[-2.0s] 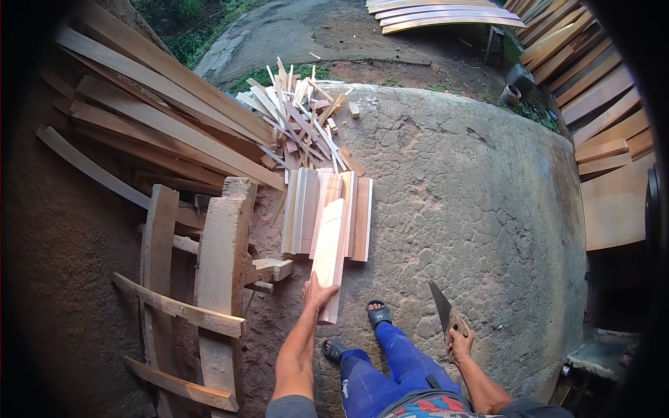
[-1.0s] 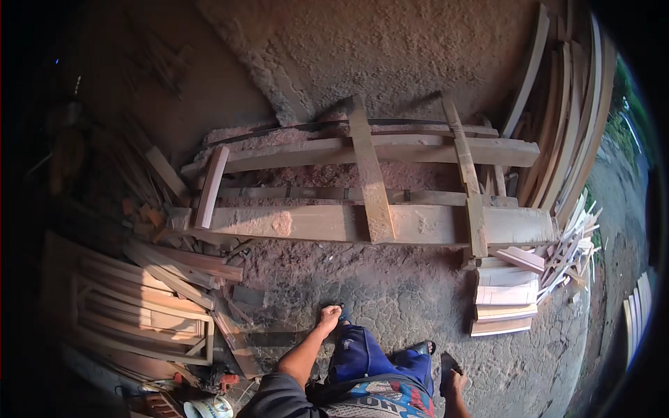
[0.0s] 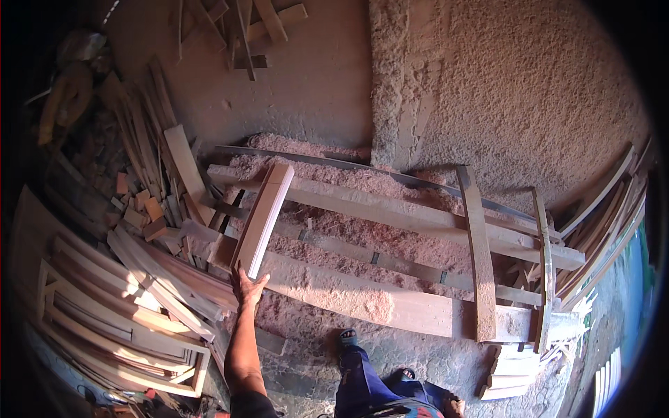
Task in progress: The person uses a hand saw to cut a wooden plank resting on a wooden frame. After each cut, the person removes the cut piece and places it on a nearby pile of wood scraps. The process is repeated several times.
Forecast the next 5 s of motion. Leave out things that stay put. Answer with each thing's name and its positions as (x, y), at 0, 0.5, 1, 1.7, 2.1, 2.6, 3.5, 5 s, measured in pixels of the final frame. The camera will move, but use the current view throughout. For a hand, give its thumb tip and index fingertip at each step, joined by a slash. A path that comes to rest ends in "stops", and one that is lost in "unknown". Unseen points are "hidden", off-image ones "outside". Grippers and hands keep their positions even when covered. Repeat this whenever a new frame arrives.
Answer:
hand saw with wooden handle: outside (421, 411) (430, 404) outside (517, 417) (555, 384) (525, 382) (494, 376)
orange-pink plank with pencil marks: (263, 219) (273, 217) (417, 280) (533, 307) (537, 307) (531, 304) (523, 293) (532, 306)
left hand: (266, 278)/(238, 260) (267, 256)/(247, 241) (365, 315)/(362, 283) (499, 317)/(520, 288) (490, 312)/(510, 285) (491, 296)/(504, 278) (478, 279)/(475, 271) (493, 292)/(487, 291)
right hand: (446, 397)/(445, 397) (422, 416)/(423, 414) (430, 412)/(432, 407) outside outside (521, 405)/(538, 405) outside/(511, 405) (475, 417)/(494, 404)

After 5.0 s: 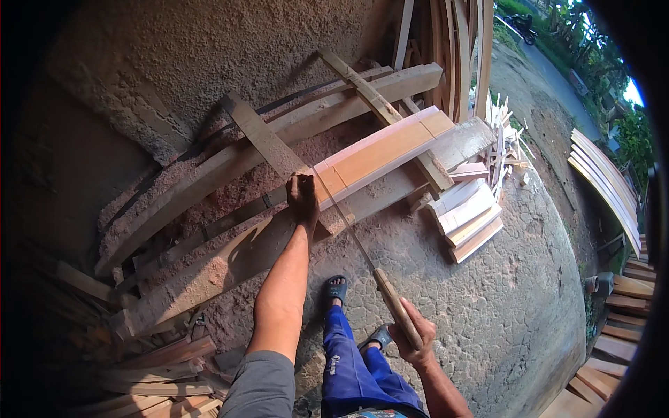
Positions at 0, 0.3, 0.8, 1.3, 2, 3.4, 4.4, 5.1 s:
hand saw with wooden handle: (371, 266) (368, 268) (366, 267) (371, 269) (336, 214) (330, 197) (328, 196) (371, 284)
right hand: (389, 328)/(403, 299) (387, 329)/(398, 301) (390, 327)/(401, 298) (395, 328)/(405, 301) (366, 282)/(372, 252) (359, 268)/(365, 238) (357, 263)/(362, 233) (397, 339)/(404, 316)

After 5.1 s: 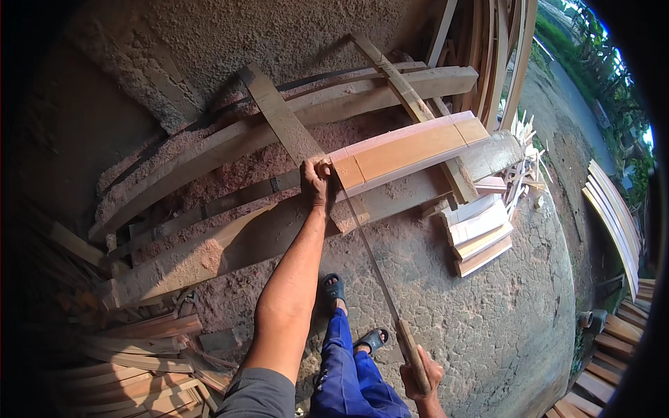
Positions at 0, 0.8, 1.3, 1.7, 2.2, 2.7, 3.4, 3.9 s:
hand saw with wooden handle: (385, 293) (367, 205) (369, 223) (373, 204) (374, 217) (377, 267) (376, 224) (370, 223)
orange-pink plank with pencil marks: (402, 152) (415, 153) (411, 151) (427, 155) (419, 154) (406, 150) (421, 154) (408, 153)
left hand: (326, 163)/(324, 164) (337, 162)/(331, 160) (334, 159)/(330, 163) (339, 164)/(335, 161) (341, 160)/(337, 158) (320, 158)/(320, 159) (338, 160)/(338, 160) (326, 158)/(325, 159)
right hand: (400, 356)/(413, 334) (383, 286)/(395, 258) (385, 299)/(399, 272) (382, 282)/(394, 251) (389, 296)/(401, 268) (392, 331)/(404, 306) (388, 301)/(401, 275) (384, 307)/(403, 280)

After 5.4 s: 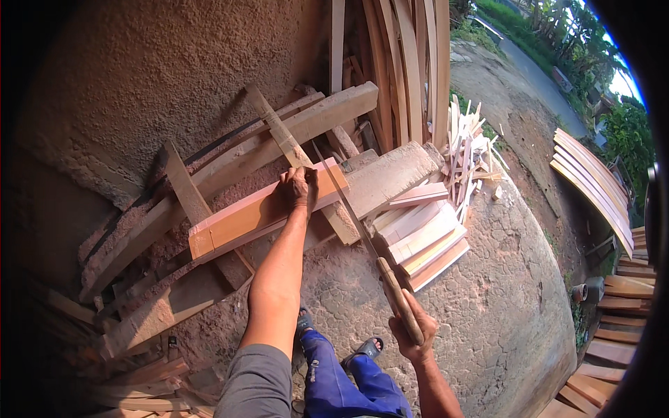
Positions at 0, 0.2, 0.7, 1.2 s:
hand saw with wooden handle: (371, 249) (367, 243) (362, 240) (356, 242)

